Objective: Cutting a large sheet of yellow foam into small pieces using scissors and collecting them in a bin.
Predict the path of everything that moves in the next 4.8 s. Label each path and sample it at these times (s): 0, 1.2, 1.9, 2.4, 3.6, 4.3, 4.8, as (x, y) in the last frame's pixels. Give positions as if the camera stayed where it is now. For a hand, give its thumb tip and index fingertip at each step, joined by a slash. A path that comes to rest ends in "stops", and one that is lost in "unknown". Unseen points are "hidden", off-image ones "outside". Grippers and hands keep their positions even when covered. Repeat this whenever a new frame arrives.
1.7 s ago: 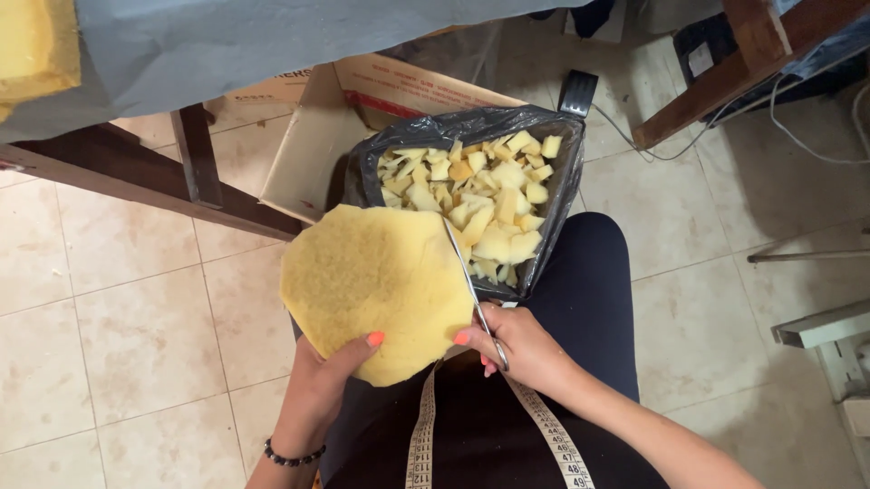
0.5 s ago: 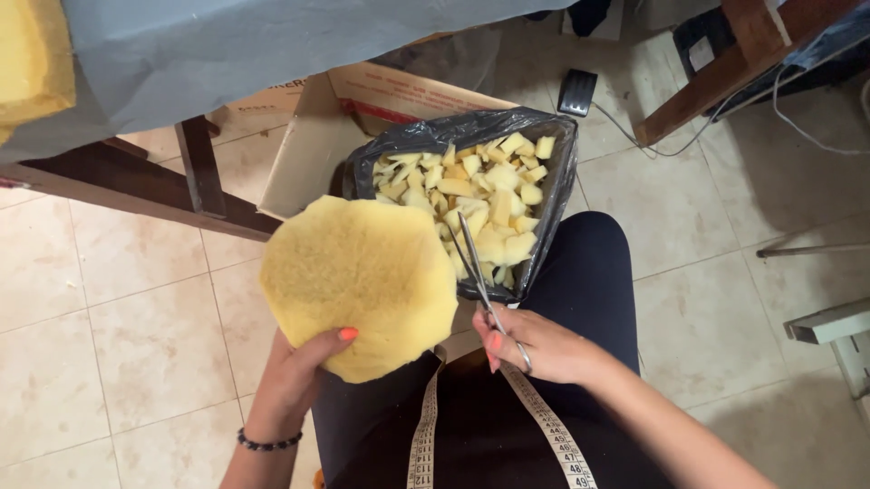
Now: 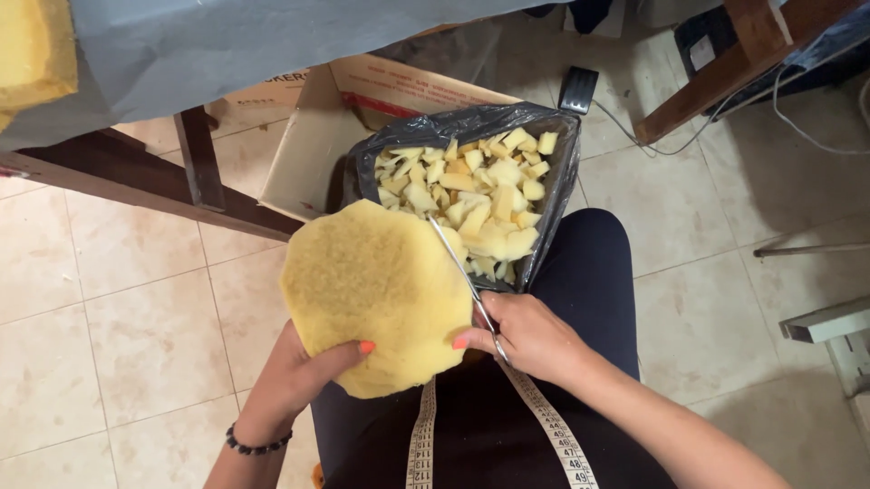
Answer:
round yellow foam piece: (377, 297) (380, 289) (373, 296) (365, 282) hidden hidden hidden
metal scissors: (474, 295) (476, 301) (483, 312) (479, 297) (523, 201) (487, 257) (513, 236)
small yellow foam scrap: hidden hidden hidden hidden (484, 234) (440, 228) hidden
left hand: (366, 347)/(370, 304) (362, 328)/(366, 281) (377, 344)/(369, 295) (363, 326)/(352, 277) (465, 232)/(472, 203) (431, 225)/(433, 214) (417, 193)/(424, 191)
right hand: (451, 342)/(492, 335) (459, 338)/(482, 343) (463, 374)/(502, 337) (467, 350)/(497, 349) (501, 247)/(511, 226) (486, 300)/(500, 308) (535, 287)/(527, 313)

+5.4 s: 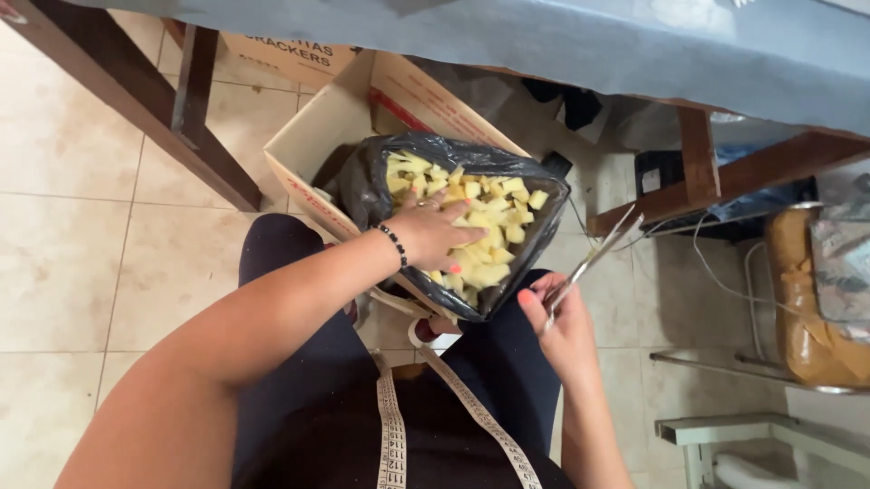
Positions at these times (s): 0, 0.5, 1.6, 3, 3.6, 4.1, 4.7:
metal scissors: (582, 269) (549, 270) (549, 276) (587, 212) (591, 164) (634, 209) (583, 282)
left hand: (457, 267)/(484, 234) (430, 264)/(463, 242) (442, 237)/(453, 226) (438, 204)/(434, 200) (441, 135)/(464, 114) (460, 152)/(464, 137) outside
right hand: (521, 295)/(536, 292) (498, 281)/(514, 286) (492, 292)/(511, 292) (548, 213)/(573, 210) (562, 172)/(574, 172) (600, 218)/(593, 228) (549, 331)/(532, 299)

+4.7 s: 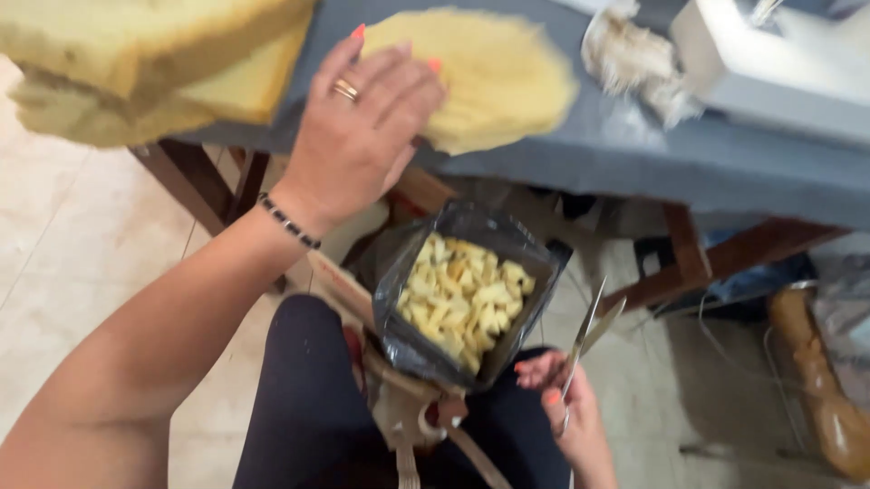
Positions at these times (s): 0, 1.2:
round yellow foam piece: (469, 79) (366, 343)
metal scissors: (578, 350) (460, 374)
left hand: (414, 120)/(438, 94) (372, 375)/(369, 322)
right hand: (549, 396)/(534, 369) (426, 426)/(476, 410)

